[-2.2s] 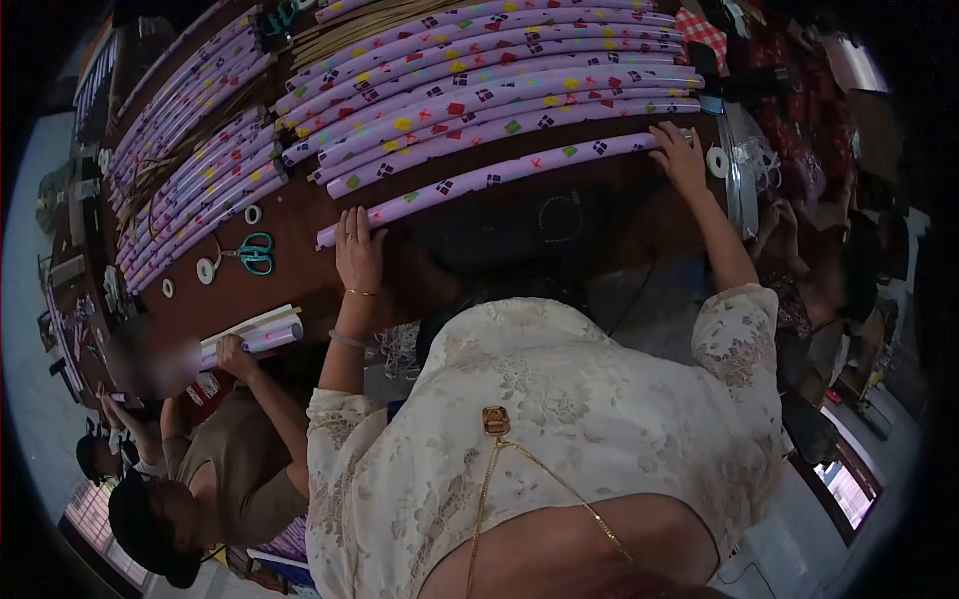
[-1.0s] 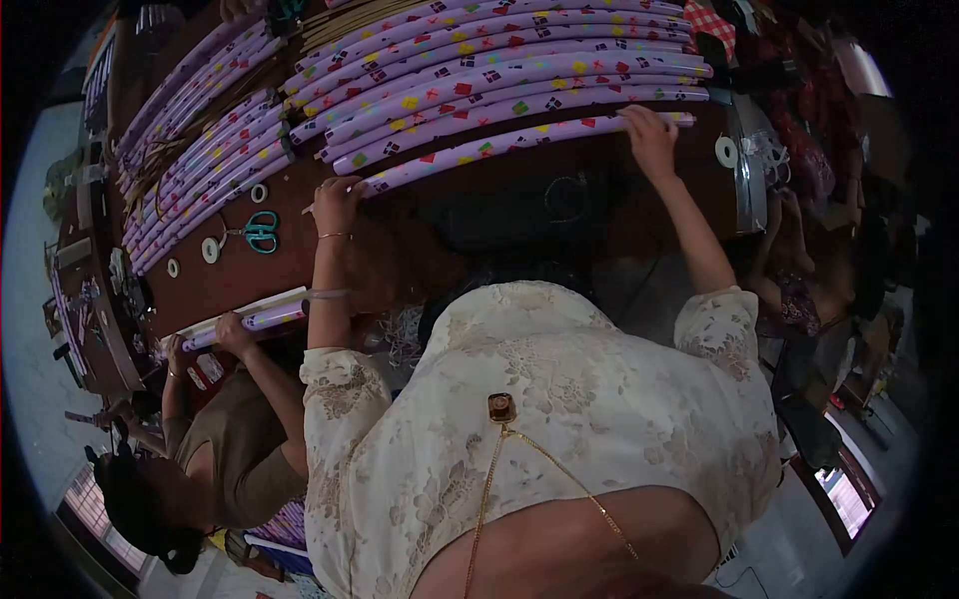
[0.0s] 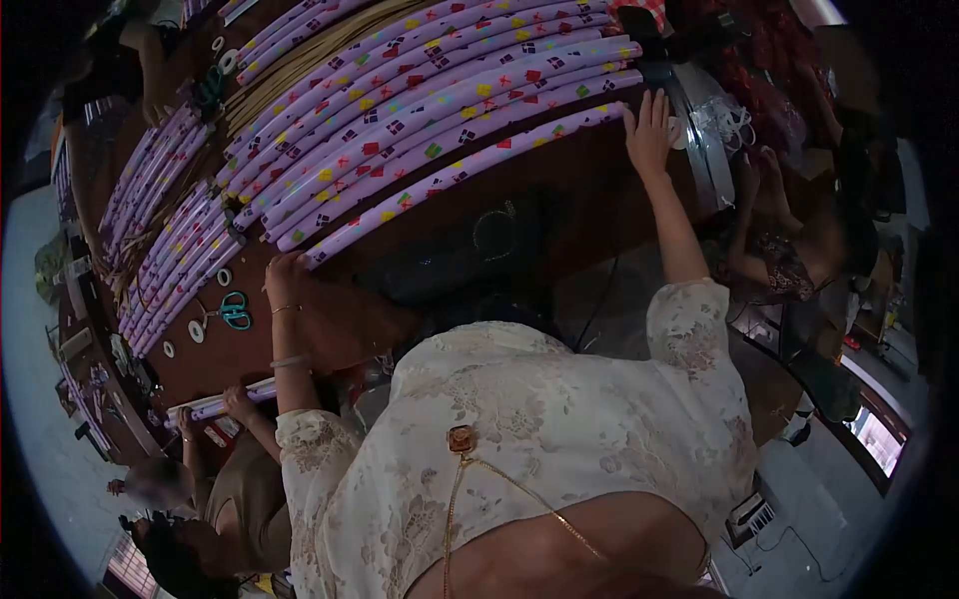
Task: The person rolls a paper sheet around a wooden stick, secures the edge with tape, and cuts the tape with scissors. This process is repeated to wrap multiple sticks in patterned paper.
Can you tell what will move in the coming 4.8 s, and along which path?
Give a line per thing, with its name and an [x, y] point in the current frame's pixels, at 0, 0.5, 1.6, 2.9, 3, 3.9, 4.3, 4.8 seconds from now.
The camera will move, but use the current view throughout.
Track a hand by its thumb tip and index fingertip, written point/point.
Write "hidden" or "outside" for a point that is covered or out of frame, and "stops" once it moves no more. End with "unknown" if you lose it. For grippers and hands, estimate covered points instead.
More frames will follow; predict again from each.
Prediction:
purple patterned paper roll with wooden stick: [457, 171] [443, 178] [413, 195] [401, 202] [398, 205] [386, 211] [392, 207] [357, 189]
left hand: [301, 257]/[296, 252] [302, 254]/[297, 252] [300, 256]/[297, 249] [293, 278]/[290, 273] [292, 279]/[289, 275] [295, 282]/[293, 281] [274, 289]/[273, 294] [237, 279]/[241, 275]
right hand: [622, 112]/[645, 91] [609, 111]/[628, 101] [457, 181]/[439, 175] [448, 186]/[421, 186] [449, 188]/[421, 189] [470, 179]/[434, 168] [522, 157]/[504, 137] [550, 113]/[534, 97]

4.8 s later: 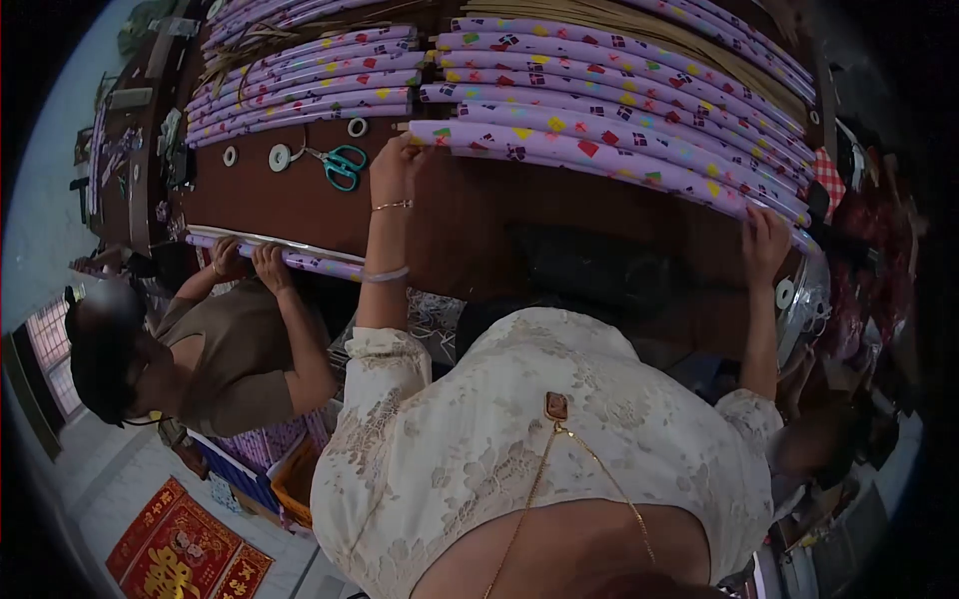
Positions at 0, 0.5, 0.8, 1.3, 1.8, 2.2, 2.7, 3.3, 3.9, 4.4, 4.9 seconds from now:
purple patterned paper roll with wooden stick: [607, 159] [630, 92] [634, 103] [649, 127] hidden hidden hidden hidden hidden hidden hidden
purple patterned paper roll with loose white edge: [626, 175] [626, 175] [626, 175] [626, 175] [623, 187] [614, 189] [614, 194] [610, 207] [607, 208] [603, 206] [627, 212]
left hand: [411, 134]/[415, 133] [474, 61]/[473, 70] [483, 81]/[456, 78] [544, 129]/[544, 105] [508, 170]/[509, 158] [515, 183]/[512, 168] [504, 182]/[506, 173] [499, 197]/[504, 187] [498, 197]/[509, 180] [494, 200]/[498, 184] [503, 202]/[514, 181]
right hand: [747, 219]/[752, 205] [768, 173]/[773, 152] [761, 176]/[770, 156] [726, 186]/[731, 167] [687, 224]/[692, 203] [674, 214]/[680, 193] [672, 222]/[676, 204] [672, 231]/[675, 215] [671, 231]/[676, 217] [673, 229]/[673, 211] [677, 227]/[681, 216]

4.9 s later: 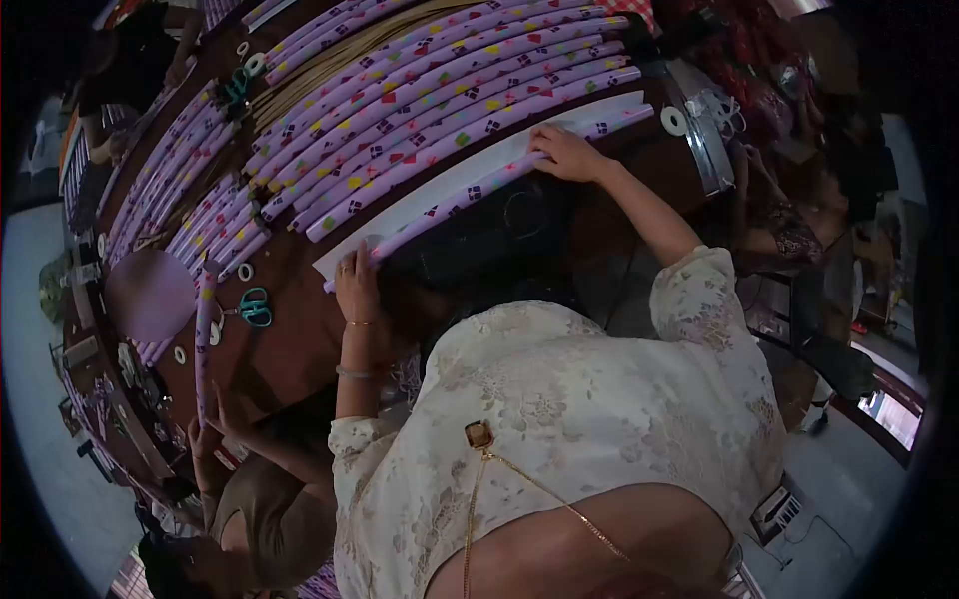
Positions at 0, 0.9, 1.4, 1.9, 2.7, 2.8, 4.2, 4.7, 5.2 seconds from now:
purple patterned paper roll with loose white edge: [479, 189] [486, 186] [500, 178] [502, 174] [486, 181] [487, 182] [496, 182] [488, 185] [458, 202]
white tape roll: [673, 121] [673, 121] [673, 121] [673, 121] [673, 121] [673, 121] [671, 121] [577, 104] [412, 185]
right hand: [537, 163]/[534, 150] [548, 122]/[558, 122] [632, 92]/[638, 97] [597, 140]/[599, 116] [597, 151]/[597, 126] [595, 149]/[597, 125] [673, 133]/[681, 126] [604, 103]/[584, 100] [397, 191]/[397, 197]

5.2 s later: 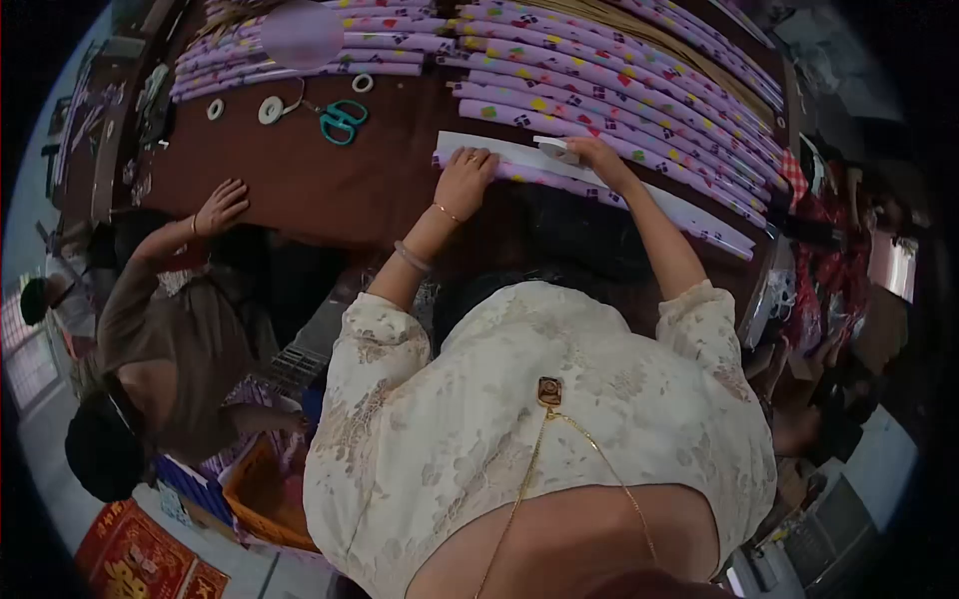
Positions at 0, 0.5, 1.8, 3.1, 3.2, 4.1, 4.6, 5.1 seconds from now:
purple patterned paper roll with loose white edge: [602, 195] [595, 191] [608, 192] [591, 193] [591, 188] [581, 187] [577, 198] [584, 192]
white tape roll: [556, 148] [546, 161] [535, 159] [511, 154] [507, 154] [512, 157] [509, 160] [575, 164]
left hand: [488, 175]/[495, 156] [494, 179]/[498, 154] [481, 150]/[475, 148] [436, 137]/[425, 138] [436, 137]/[424, 137] [426, 138]/[417, 133] [430, 137]/[411, 132] [436, 138]/[409, 130]
right hand: [572, 144]/[558, 147] [561, 162]/[546, 160] [539, 167]/[540, 160] [519, 166]/[520, 152] [520, 165]/[520, 152] [515, 166]/[517, 157] [511, 169]/[511, 159] [565, 167]/[569, 160]

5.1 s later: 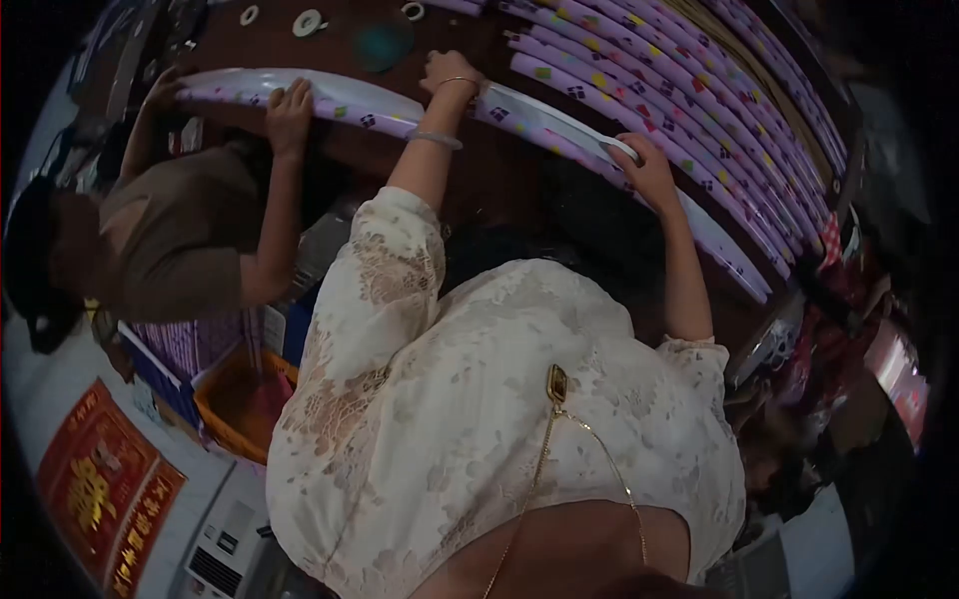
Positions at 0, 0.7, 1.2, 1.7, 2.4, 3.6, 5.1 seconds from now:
purple patterned paper roll with loose white edge: [622, 177] [625, 185] [627, 184] [620, 184] [630, 183] [631, 185] [636, 191]
white tape roll: [623, 150] [692, 188] [671, 180] [680, 142] [683, 148] [682, 154] [684, 201]
left hand: [483, 79]/[456, 64] [481, 85]/[462, 74] [485, 84]/[481, 75] [481, 83]/[480, 75] [491, 88]/[499, 86] [503, 91]/[500, 88] [500, 94]/[495, 82]
right hand: [612, 150]/[617, 143] [680, 182]/[685, 183] [688, 187]/[683, 190] [690, 151]/[683, 154] [705, 155]/[695, 163] [705, 164]/[694, 173] [676, 194]/[691, 198]

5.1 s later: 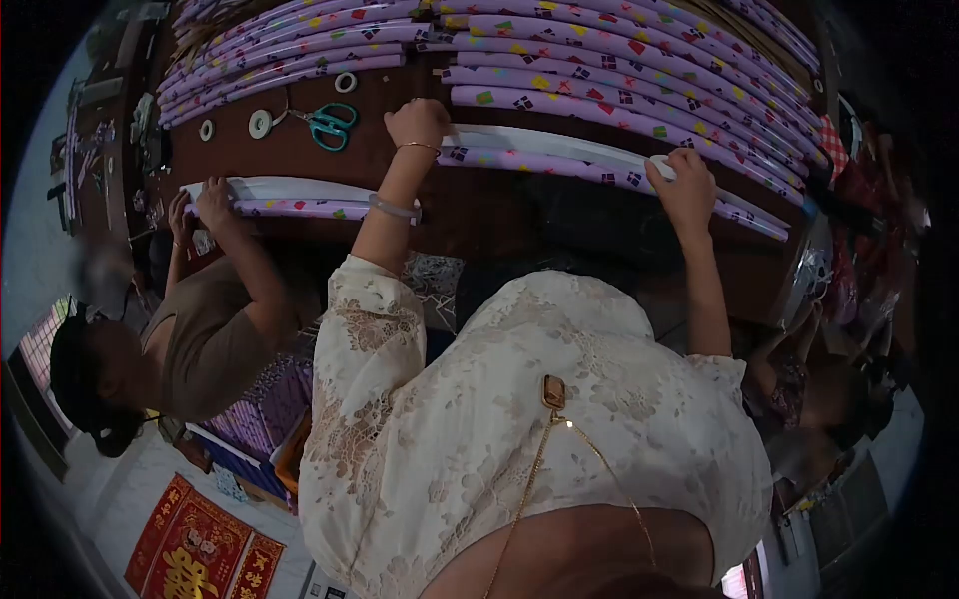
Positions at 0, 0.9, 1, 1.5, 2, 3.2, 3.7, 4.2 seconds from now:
left hand: [450, 131]/[441, 121] [448, 131]/[438, 125] [448, 132]/[438, 126] [451, 130]/[441, 126] [450, 132]/[443, 127] [505, 141]/[506, 131] [530, 148]/[527, 138] [528, 173]/[524, 152]
right hand: [651, 165]/[668, 163] [647, 163]/[666, 161] [650, 164]/[669, 162] [646, 162]/[663, 164] [651, 166]/[671, 168] [647, 161]/[670, 175] [637, 149]/[655, 156] [638, 149]/[644, 153]

